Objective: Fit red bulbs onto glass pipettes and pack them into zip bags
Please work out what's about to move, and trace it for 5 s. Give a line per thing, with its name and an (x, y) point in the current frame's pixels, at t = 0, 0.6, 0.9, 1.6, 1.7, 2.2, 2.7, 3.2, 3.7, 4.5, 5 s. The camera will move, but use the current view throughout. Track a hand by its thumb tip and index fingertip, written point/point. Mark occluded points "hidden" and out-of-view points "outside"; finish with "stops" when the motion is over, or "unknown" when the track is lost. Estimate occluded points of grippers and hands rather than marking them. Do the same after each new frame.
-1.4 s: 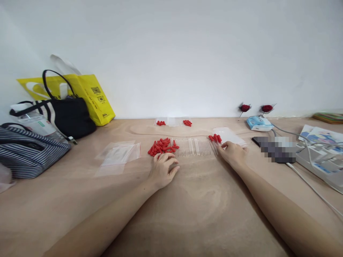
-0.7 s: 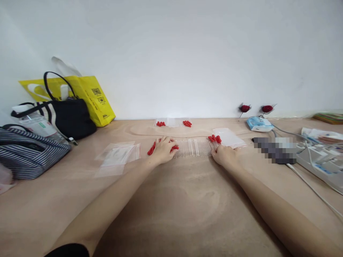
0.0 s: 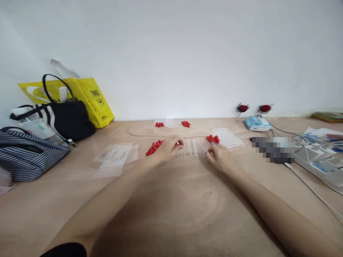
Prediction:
red rubber bulb: (176, 146) (175, 174) (178, 169) (176, 163) (176, 163) (176, 161) (179, 168) (179, 171) (175, 169) (207, 139) (207, 139)
clear glass pipette: (207, 151) (191, 167) (192, 167) (189, 160) (188, 160) (186, 163) (187, 166) (186, 168) (185, 167) (211, 146) (211, 148)
left hand: (181, 147)/(182, 147) (176, 179)/(178, 169) (179, 170)/(181, 171) (178, 167)/(180, 166) (178, 166)/(180, 166) (178, 165)/(179, 166) (180, 170)/(181, 172) (181, 173)/(182, 175) (180, 172)/(179, 173) (176, 168)/(178, 160) (175, 166)/(176, 165)
right hand: (207, 152)/(208, 154) (197, 169)/(197, 165) (194, 168)/(192, 168) (193, 165)/(188, 162) (193, 166)/(188, 165) (189, 170)/(185, 169) (191, 170)/(189, 171) (189, 172)/(186, 175) (190, 171)/(188, 171) (211, 146)/(213, 148) (211, 146)/(212, 148)

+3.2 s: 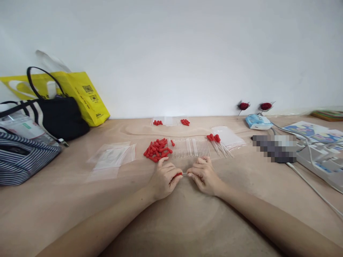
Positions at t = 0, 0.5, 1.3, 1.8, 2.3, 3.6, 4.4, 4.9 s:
red rubber bulb: (179, 175) (175, 172) (208, 138) stops
clear glass pipette: (188, 173) (187, 172) (214, 147) stops
red rubber bulb: (173, 143) (173, 143) (173, 143) (173, 143) hidden (177, 169) (176, 165) (177, 171)
clear glass pipette: hidden hidden hidden hidden (207, 148) (190, 166) (188, 167) (186, 173)
left hand: (181, 175)/(182, 177) (180, 174)/(179, 174) (176, 170)/(178, 161) (175, 167)/(176, 166) (179, 142)/(170, 142) (177, 170)/(179, 167) (176, 167)/(178, 167) (177, 171)/(179, 173)
right hand: (189, 174)/(186, 177) (190, 173)/(188, 173) (212, 146)/(213, 148) (211, 146)/(212, 148) (209, 147)/(211, 150) (196, 170)/(193, 165) (192, 170)/(190, 170) (193, 175)/(187, 174)

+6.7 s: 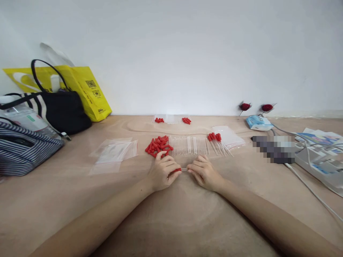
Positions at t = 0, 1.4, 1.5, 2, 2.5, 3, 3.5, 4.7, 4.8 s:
red rubber bulb: (176, 171) (209, 138) stops
clear glass pipette: (187, 169) hidden hidden hidden (214, 148) stops
clear glass pipette: hidden hidden hidden (207, 149) (192, 169) (192, 170) (190, 171) (185, 168) (185, 168)
left hand: (181, 170)/(180, 171) (170, 156)/(170, 153) (170, 151)/(171, 148) (171, 148)/(174, 149) (172, 147)/(172, 149) (170, 167)/(176, 165) (176, 168)/(179, 165) (177, 167)/(178, 169) (178, 169)/(179, 171)
right hand: (189, 170)/(187, 170) (209, 145)/(211, 149) (210, 145)/(212, 148) (207, 148)/(209, 149) (197, 169)/(200, 170) (197, 174)/(197, 169) (193, 171)/(191, 171) (192, 170)/(185, 169) (194, 169)/(186, 169)

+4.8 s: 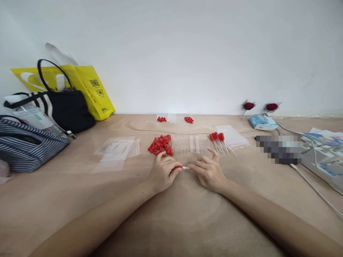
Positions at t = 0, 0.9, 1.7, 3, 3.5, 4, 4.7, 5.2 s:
red rubber bulb: (178, 167) (179, 169) (209, 138) stops
clear glass pipette: (188, 168) (189, 170) (213, 146) stops
red rubber bulb: hidden hidden hidden (167, 149) (174, 166) (174, 164) (178, 163) (180, 168)
clear glass pipette: hidden hidden hidden (195, 162) (194, 168) (193, 168) (190, 165) (188, 169)
left hand: (181, 168)/(181, 170) (181, 170)/(182, 171) (177, 166)/(178, 162) (172, 153)/(173, 153) (172, 168)/(176, 168) (177, 167)/(175, 161) (179, 165)/(181, 164) (180, 168)/(181, 169)
right hand: (196, 168)/(188, 168) (192, 169)/(187, 168) (214, 146)/(213, 147) (202, 163)/(204, 164) (198, 171)/(196, 165) (195, 167)/(195, 168) (193, 170)/(189, 166) (195, 171)/(187, 169)

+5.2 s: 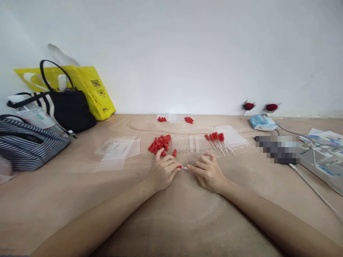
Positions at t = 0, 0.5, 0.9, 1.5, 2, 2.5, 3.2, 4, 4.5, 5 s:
red rubber bulb: (180, 167) (181, 170) (180, 171) (179, 164) (207, 137) stops
clear glass pipette: (188, 168) (188, 170) (187, 171) (191, 165) (215, 145) stops
red rubber bulb: (175, 153) (175, 153) (175, 153) (175, 153) (175, 153) (175, 153) (174, 159) (176, 164) stops
clear glass pipette: hidden hidden hidden hidden hidden hidden (206, 146) (190, 166) (188, 166) (188, 168)
left hand: (180, 167)/(181, 168) (183, 171)/(183, 172) (183, 173)/(184, 172) (179, 167)/(182, 160) (177, 165)/(179, 156) (177, 164)/(178, 156) (172, 161)/(176, 159) (177, 165)/(179, 164) stops
right hand: (195, 170)/(187, 168) (193, 171)/(188, 171) (189, 172)/(186, 171) (197, 165)/(195, 166) (218, 147)/(218, 150) (214, 147)/(217, 153) (209, 145)/(211, 148) (196, 166)/(199, 168) (193, 167)/(191, 168) (191, 169)/(191, 169)

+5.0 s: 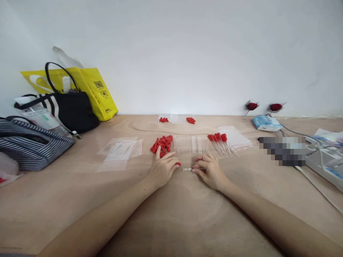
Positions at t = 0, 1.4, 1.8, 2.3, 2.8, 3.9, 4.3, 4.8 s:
red rubber bulb: (178, 164) (181, 168) (182, 169) (179, 166) (206, 135) (208, 137) stops
clear glass pipette: (190, 169) (189, 168) (189, 169) (190, 166) (215, 144) hidden hidden (214, 146)
red rubber bulb: hidden hidden hidden hidden hidden (163, 141) (164, 139) (178, 168)
clear glass pipette: hidden hidden hidden hidden hidden (207, 147) (206, 146) (196, 161)
left hand: (178, 164)/(181, 165) (182, 167)/(184, 168) (184, 169)/(186, 170) (181, 167)/(182, 167) (174, 162)/(175, 151) (169, 141)/(168, 138) (169, 138)/(169, 139) (182, 170)/(182, 169)
right hand: (194, 169)/(194, 170) (196, 169)/(190, 169) (196, 170)/(189, 170) (193, 168)/(191, 165) (216, 146)/(215, 148) (209, 146)/(211, 150) (208, 145)/(211, 151) (200, 164)/(203, 165)

